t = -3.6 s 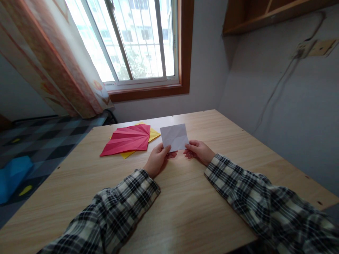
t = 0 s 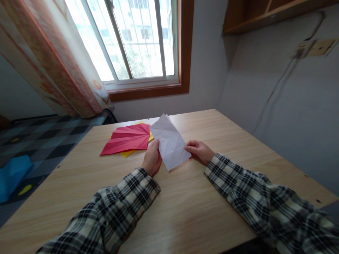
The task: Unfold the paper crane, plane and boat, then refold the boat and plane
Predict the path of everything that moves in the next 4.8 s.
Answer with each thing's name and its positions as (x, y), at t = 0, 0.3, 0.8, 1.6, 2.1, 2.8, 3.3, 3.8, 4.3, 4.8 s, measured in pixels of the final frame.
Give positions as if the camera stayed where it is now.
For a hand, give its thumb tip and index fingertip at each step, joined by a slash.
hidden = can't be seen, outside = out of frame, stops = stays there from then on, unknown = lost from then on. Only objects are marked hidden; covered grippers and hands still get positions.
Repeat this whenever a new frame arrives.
white origami paper: (171, 143) (177, 144) (181, 142) (185, 144) (182, 145) (181, 146) (176, 144) (173, 140) (176, 137) (182, 142)
left hand: (160, 139)/(164, 138) (163, 139)/(159, 134) (182, 157)/(176, 138) (179, 157)/(177, 138) (181, 160)/(179, 139) (171, 155)/(174, 138) (165, 145)/(164, 142) (158, 141)/(156, 139) (162, 144)/(158, 139) (168, 146)/(164, 140)
right hand: (184, 147)/(186, 150) (185, 143)/(188, 147) (187, 141)/(191, 146) (188, 140)/(186, 145) (186, 142)/(185, 153) (185, 145)/(184, 155) (186, 147)/(186, 154) (187, 148)/(186, 150) (195, 135)/(196, 135) (194, 138)/(195, 134)

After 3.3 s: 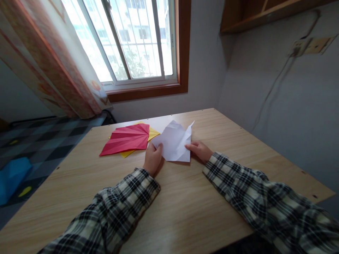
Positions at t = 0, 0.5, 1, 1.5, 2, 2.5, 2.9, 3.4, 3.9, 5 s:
white origami paper: (174, 143) (172, 139) (174, 135) (180, 140) (185, 139) (186, 145) (185, 144) (181, 136) (179, 139) (184, 146)
left hand: (163, 143)/(163, 141) (156, 140)/(155, 138) (161, 143)/(156, 137) (166, 144)/(162, 139) (160, 140)/(155, 132) (168, 146)/(167, 138) (166, 147)/(167, 140) (162, 143)/(162, 136) (163, 144)/(159, 138) (174, 153)/(173, 147)
right hand: (184, 145)/(184, 152) (185, 146)/(184, 148) (193, 134)/(194, 134) (192, 136)/(193, 132) (197, 136)/(196, 130) (197, 138)/(195, 134) (198, 137)/(195, 134) (202, 136)/(198, 130) (198, 134)/(198, 132) (195, 143)/(194, 139)

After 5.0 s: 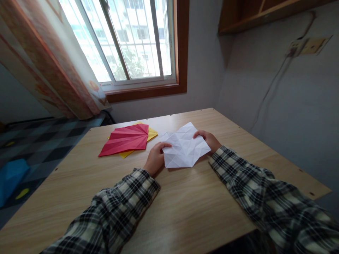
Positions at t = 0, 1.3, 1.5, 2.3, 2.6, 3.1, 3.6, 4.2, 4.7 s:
white origami paper: (184, 146) (179, 138) (180, 136) (179, 132) (178, 132) (177, 134) (177, 138) (180, 140) (179, 142)
left hand: (173, 153)/(172, 147) (168, 144)/(167, 144) (168, 143)/(166, 143) (167, 142)/(159, 139) (167, 142)/(158, 139) (166, 142)/(156, 138) (169, 145)/(155, 131) (174, 146)/(173, 143) (177, 149)/(176, 146)
right hand: (194, 143)/(193, 139) (191, 141)/(192, 140) (191, 140)/(191, 136) (189, 143)/(191, 144) (189, 145)/(188, 140) (189, 148)/(186, 140) (187, 149)/(186, 145) (185, 149)/(184, 146) (184, 149)/(183, 147)

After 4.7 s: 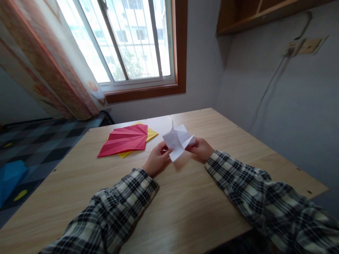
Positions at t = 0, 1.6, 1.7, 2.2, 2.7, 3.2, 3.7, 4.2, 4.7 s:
white origami paper: (177, 142) (171, 139) (171, 139) (174, 139) (174, 142) (175, 143) (173, 148) (174, 151) (177, 151)
left hand: (175, 149)/(174, 146) (171, 150)/(171, 149) (171, 151)/(171, 149) (171, 151)/(174, 147) (174, 154)/(176, 152) (177, 153)/(179, 150) (175, 151)/(177, 145) (177, 154)/(178, 152) (168, 143)/(175, 145)

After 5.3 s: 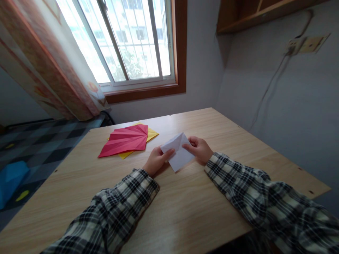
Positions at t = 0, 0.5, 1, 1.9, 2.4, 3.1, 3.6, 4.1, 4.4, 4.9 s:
white origami paper: (177, 152) (176, 152) (176, 150) (173, 146) (175, 139) (176, 137) (174, 137) (178, 140) (180, 142) (181, 144)
left hand: (175, 150)/(176, 151) (174, 148)/(174, 152) (173, 147)/(172, 150) (163, 139)/(167, 145) (178, 153)/(177, 152) (174, 148)/(171, 152) (171, 144)/(171, 146) (172, 146)/(172, 151) (173, 148)/(172, 154) (175, 150)/(175, 153)

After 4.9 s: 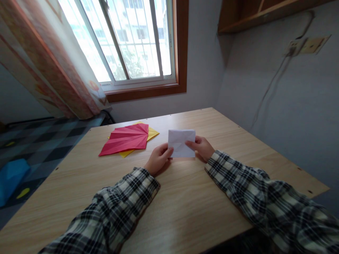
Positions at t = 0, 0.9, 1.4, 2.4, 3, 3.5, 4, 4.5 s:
white origami paper: (182, 143) (180, 155) (181, 154) (183, 153) (183, 154) (181, 154) (180, 147) (179, 141)
left hand: (176, 149)/(175, 152) (179, 153)/(179, 152) (179, 152)/(178, 154) (179, 148)/(179, 155) (176, 147)/(175, 149) (170, 142)/(169, 150) (168, 140)/(171, 146) (172, 142)/(170, 148)
right hand: (185, 142)/(183, 142) (181, 152)/(178, 150) (182, 147)/(178, 149) (186, 139)/(183, 146) (186, 140)/(186, 146) (185, 142)/(185, 146) (186, 139)/(188, 142) (187, 138)/(190, 140)

